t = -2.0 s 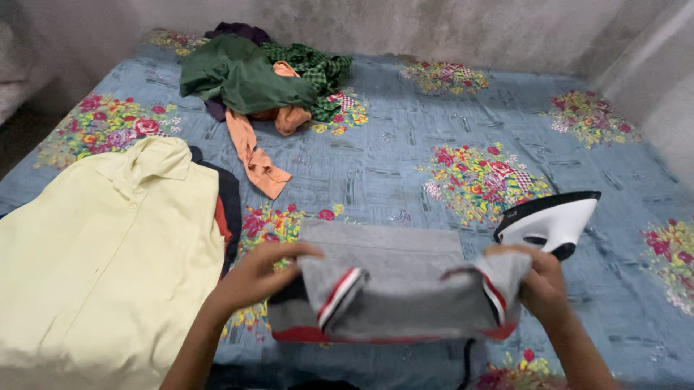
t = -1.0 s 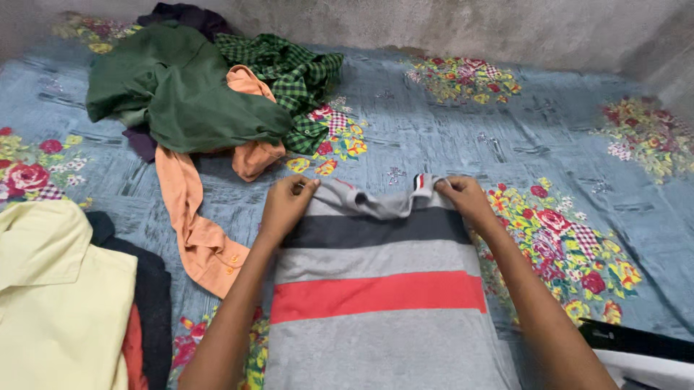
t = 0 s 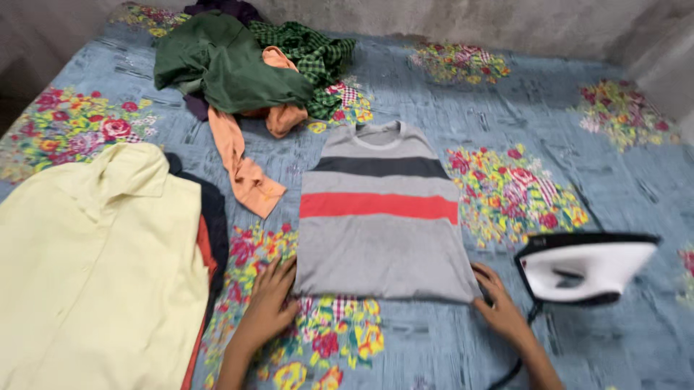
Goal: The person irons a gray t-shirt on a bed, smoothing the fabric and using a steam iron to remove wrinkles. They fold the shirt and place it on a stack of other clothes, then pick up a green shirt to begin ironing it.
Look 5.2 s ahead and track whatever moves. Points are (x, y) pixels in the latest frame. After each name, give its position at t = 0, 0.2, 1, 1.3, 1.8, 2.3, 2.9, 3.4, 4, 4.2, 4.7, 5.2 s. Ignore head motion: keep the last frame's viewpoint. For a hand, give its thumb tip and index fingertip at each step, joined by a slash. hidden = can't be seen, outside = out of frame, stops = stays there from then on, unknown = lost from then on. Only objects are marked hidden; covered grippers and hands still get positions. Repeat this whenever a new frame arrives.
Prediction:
gray t-shirt with red and navy stripes: (380, 233) (382, 242) (387, 235) (384, 245) (383, 255) stops
left hand: (295, 305)/(295, 267) (299, 296)/(298, 272) (317, 290)/(319, 267) (310, 272)/(298, 274) (287, 336)/(270, 332) (279, 365)/(271, 361) (337, 247)/(319, 221) (361, 166)/(351, 147) (380, 247)/(369, 214) (377, 304)/(367, 267) outside/(358, 361) (335, 387)/(337, 363)
right hand: (472, 300)/(472, 273) (474, 304)/(469, 273) (458, 276)/(457, 266) (492, 275)/(492, 261) (490, 364)/(491, 344) (513, 378)/(508, 367) (406, 301)/(407, 268) (422, 172)/(427, 157) (394, 252)/(397, 224) (397, 316)/(398, 282) outside/(411, 373) outside/(435, 384)

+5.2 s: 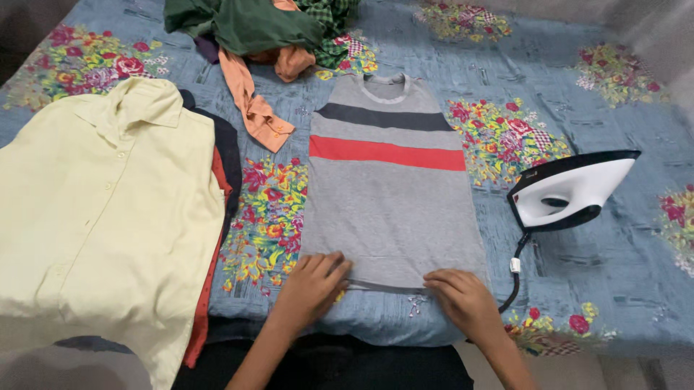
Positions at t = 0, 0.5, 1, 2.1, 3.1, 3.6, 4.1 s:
white and black iron: (567, 192) (567, 192) (567, 192) (567, 192) (567, 192) (565, 188) (485, 263)
left hand: (343, 284)/(346, 264) (292, 294)/(302, 268) (325, 245)/(311, 216) (355, 119)/(344, 98) (412, 277)/(406, 239) (428, 266)/(424, 232) (433, 268)/(426, 227)
right hand: (436, 295)/(430, 283) (480, 294)/(476, 278) (461, 250)/(464, 228) (386, 181)/(393, 155) (446, 286)/(448, 263) (537, 216)/(558, 218) (485, 257)/(492, 258)

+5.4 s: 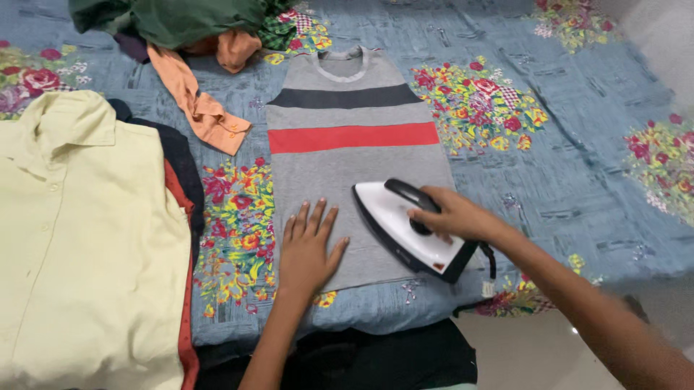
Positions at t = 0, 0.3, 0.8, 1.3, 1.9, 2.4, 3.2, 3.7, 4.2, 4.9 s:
white and black iron: (412, 227) (370, 193) (345, 219) (343, 232) (335, 190) (359, 137) (369, 113) (349, 77) (407, 105) (408, 113)
left hand: (347, 239)/(334, 205) (337, 244)/(323, 210) (310, 243)/(280, 217) (306, 243)/(277, 216) (307, 240)/(279, 215) (316, 172)/(299, 145) (325, 133)/(311, 106) (325, 131)/(311, 106) (367, 133)/(362, 109) (364, 135)/(361, 112)
right hand: (411, 216)/(418, 209) (364, 179)/(376, 173) (344, 204)/(356, 195) (342, 218)/(352, 207) (325, 170)/(342, 168) (355, 123)/(364, 103) (366, 98)/(374, 77) (345, 57)/(357, 42) (404, 92)/(414, 79) (395, 98)/(404, 80)

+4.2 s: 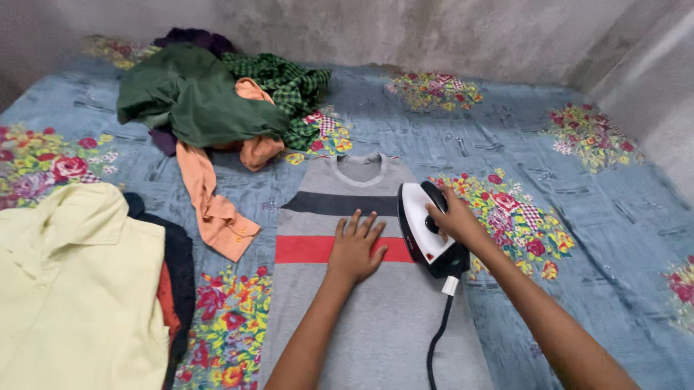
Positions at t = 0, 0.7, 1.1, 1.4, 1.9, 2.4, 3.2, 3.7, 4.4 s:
white and black iron: (429, 227) (428, 233) (434, 219) (427, 201) (442, 305) (421, 284) (365, 350) (321, 315) (319, 353)
left hand: (385, 248)/(382, 222) (382, 252)/(381, 227) (385, 251)/(382, 223) (378, 249)/(376, 229) (387, 359)/(378, 317) (378, 352)/(370, 314) outside/(292, 349) outside/(267, 360) outside/(258, 367)
right hand: (427, 209)/(438, 194) (418, 212)/(428, 193) (429, 196)/(443, 179) (423, 183)/(437, 169) (434, 282)/(442, 256) (412, 266)/(420, 238) (356, 343)/(354, 300) (307, 299)/(321, 264) (306, 342)/(320, 304)

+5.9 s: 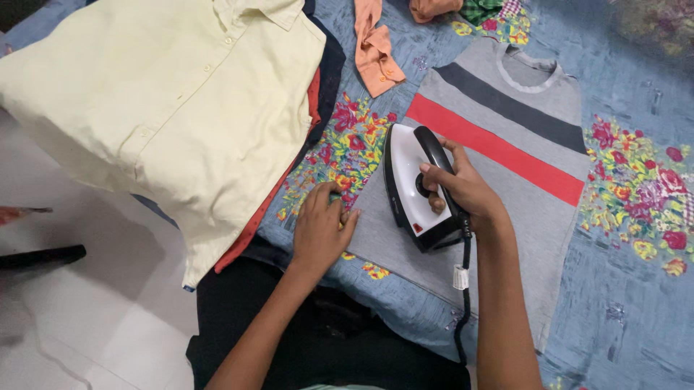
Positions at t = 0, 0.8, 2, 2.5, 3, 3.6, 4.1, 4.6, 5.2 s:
white and black iron: (423, 185) (489, 278) (489, 267) (484, 271) (528, 298) (545, 281) (552, 207) (555, 165) (567, 115)
left hand: (357, 213)/(338, 215) (413, 242)/(405, 201) (436, 242)/(448, 209) (430, 242)/(442, 212) (429, 246)/(439, 215) (494, 244)/(504, 208) (484, 248)/(496, 216) (474, 135)/(481, 104) (475, 125)/(473, 97)
right hand: (422, 170)/(433, 142) (493, 268)/(504, 238) (494, 261)/(503, 231) (488, 265)/(499, 237) (544, 282)/(564, 261) (557, 266)/(570, 243) (566, 185)/(580, 167) (569, 139)/(583, 124) (580, 86)/(590, 76)

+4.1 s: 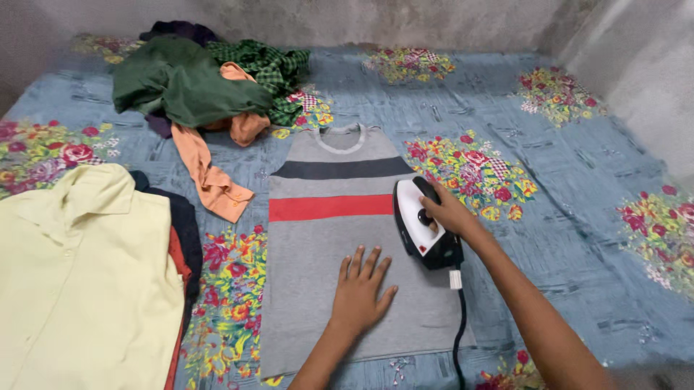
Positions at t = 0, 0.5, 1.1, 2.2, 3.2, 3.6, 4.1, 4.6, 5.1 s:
white and black iron: (425, 222) (410, 189) (393, 153) (338, 181) (358, 274) (322, 249) (365, 324) (383, 315) (441, 287)
left hand: (394, 290)/(387, 258) (339, 202)/(329, 178) (333, 196)/(320, 176) (293, 200)/(282, 178) (306, 323)/(300, 290) (295, 339)/(286, 309) (293, 344)/(281, 321) (304, 335)/(288, 310) (378, 321)/(365, 286)
right hand: (421, 203)/(423, 184) (405, 168)/(408, 152) (386, 132)/(389, 121) (323, 165)/(324, 147) (347, 259)/(341, 233) (307, 236)/(309, 212) (360, 316)/(351, 281) (377, 306)/(370, 270) (436, 271)/(440, 243)

